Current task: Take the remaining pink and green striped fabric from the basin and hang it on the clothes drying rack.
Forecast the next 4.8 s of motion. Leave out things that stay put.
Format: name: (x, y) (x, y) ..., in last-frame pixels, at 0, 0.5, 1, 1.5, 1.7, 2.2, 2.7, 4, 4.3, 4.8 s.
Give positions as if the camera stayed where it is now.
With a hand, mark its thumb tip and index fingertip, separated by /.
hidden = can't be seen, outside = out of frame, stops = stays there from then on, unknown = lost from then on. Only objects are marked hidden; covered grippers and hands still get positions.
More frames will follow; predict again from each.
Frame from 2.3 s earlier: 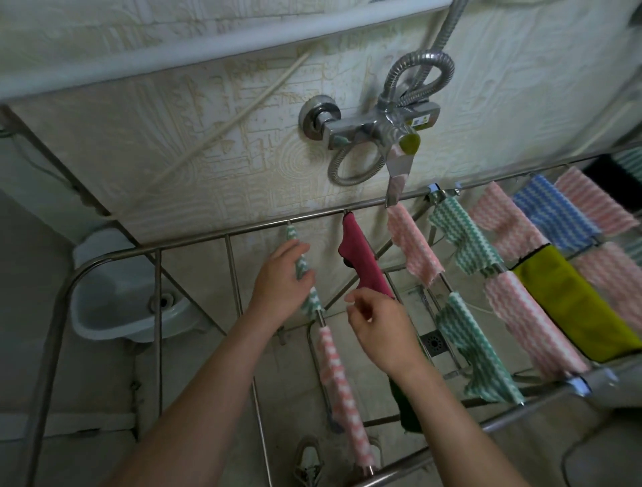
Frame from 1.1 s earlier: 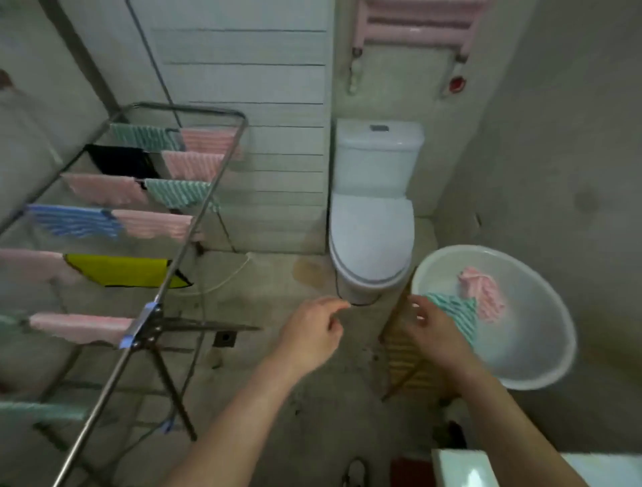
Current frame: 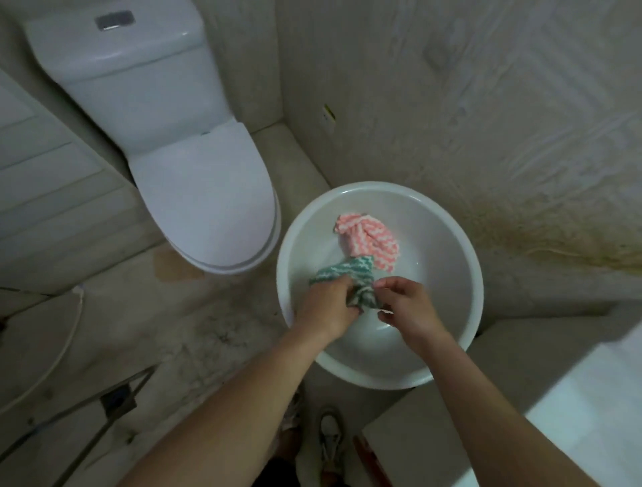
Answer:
green and white striped cloth: (344, 274) (310, 272) (323, 267) (281, 359) (239, 432) outside hidden hidden hidden outside
pink and white striped cloth: (368, 239) (367, 235) (363, 257) (360, 290) (317, 359) hidden hidden hidden hidden hidden
left hand: (360, 303)/(356, 293) (307, 228)/(313, 247) (353, 266)/(347, 238) (305, 260)/(307, 287) (253, 309)/(257, 348) unknown
right hand: (376, 292)/(372, 290) (359, 276)/(351, 247) (374, 248)/(367, 237) (432, 236)/(439, 254) (340, 302)/(350, 321) unknown

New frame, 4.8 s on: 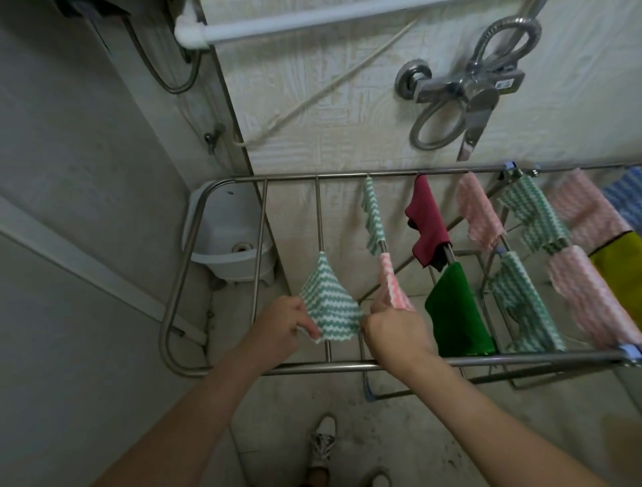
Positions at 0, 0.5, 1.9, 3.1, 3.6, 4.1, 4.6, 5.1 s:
green and white striped cloth: (328, 301) (330, 304) (325, 337) stops
pink and white striped cloth: hidden hidden (359, 312) (323, 226) (315, 222) (318, 212) (320, 206) (322, 211)
left hand: (289, 335)/(316, 340) (335, 330)/(335, 298) (366, 273)/(370, 271) (287, 193)/(298, 183) (299, 219)/(305, 184) (310, 212)/(311, 182) (329, 232)/(320, 197) (333, 244)/(319, 195)
right hand: (391, 369)/(381, 357) (347, 333)/(346, 317) (402, 276)/(398, 267) (355, 189)/(358, 192) (349, 200)/(352, 200) (364, 196)/(364, 187) (357, 211)/(355, 209) (367, 225)/(364, 206)

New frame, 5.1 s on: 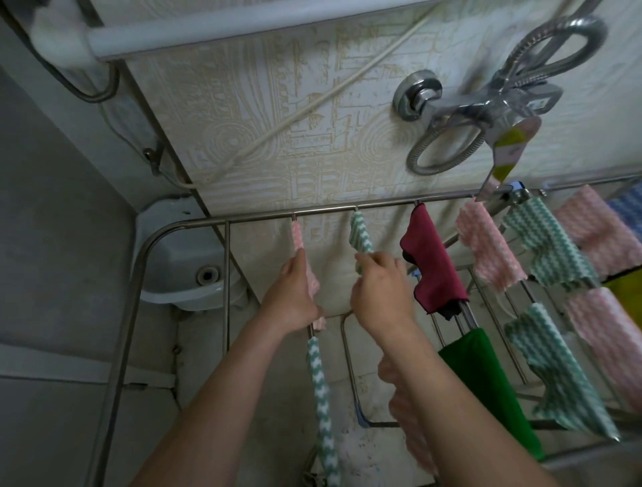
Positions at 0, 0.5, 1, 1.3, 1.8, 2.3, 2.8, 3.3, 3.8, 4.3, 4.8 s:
left hand: (324, 310)/(301, 242) (324, 294)/(297, 235) (483, 314)/(511, 328) outside outside outside outside outside unknown
right hand: (366, 282)/(359, 255) (380, 307)/(379, 265) (569, 367)/(554, 340) outside outside outside outside outside unknown

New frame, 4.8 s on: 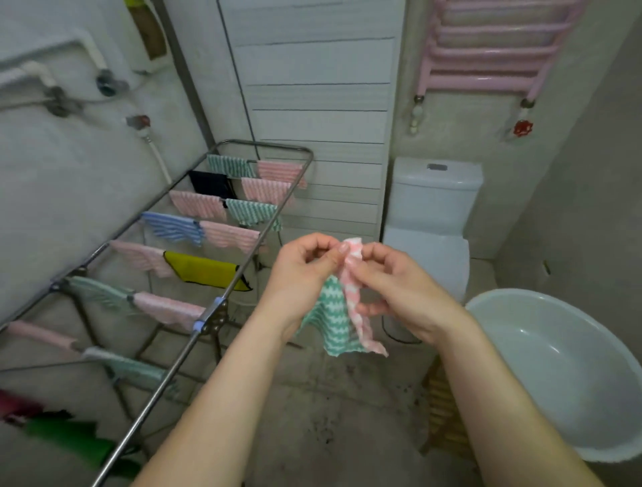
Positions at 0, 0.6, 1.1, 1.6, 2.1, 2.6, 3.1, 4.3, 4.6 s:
green and white striped cloth: (333, 319) (173, 404) outside outside outside outside outside outside outside
pink and white striped cloth: (356, 296) (164, 356) outside outside outside outside outside outside outside
left hand: (347, 247)/(349, 254) (114, 402)/(122, 324) outside outside unknown
right hand: (345, 263)/(344, 268) (185, 328)/(153, 333) outside outside outside outside outside outside outside

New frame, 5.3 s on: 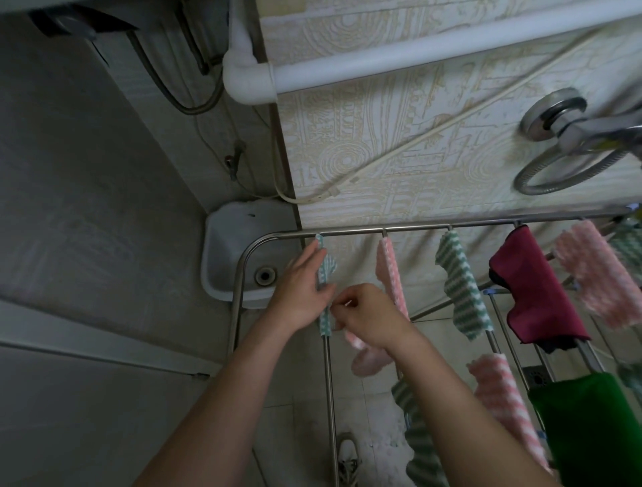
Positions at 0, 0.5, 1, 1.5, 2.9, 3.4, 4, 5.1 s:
green and white striped cloth: (325, 281) (316, 262) stops
pink and white striped cloth: (367, 356) (368, 386) (408, 462) outside (340, 442) (341, 467) (339, 451) (345, 473)
left hand: (332, 280)/(326, 244) (361, 331)/(364, 332) (404, 449)/(400, 441) outside outside outside outside/(339, 448) outside/(444, 433)
right hand: (334, 307)/(330, 316) (379, 348)/(367, 297) (424, 402)/(423, 415) outside outside outside (439, 483)/(432, 427) (532, 485)/(528, 436)

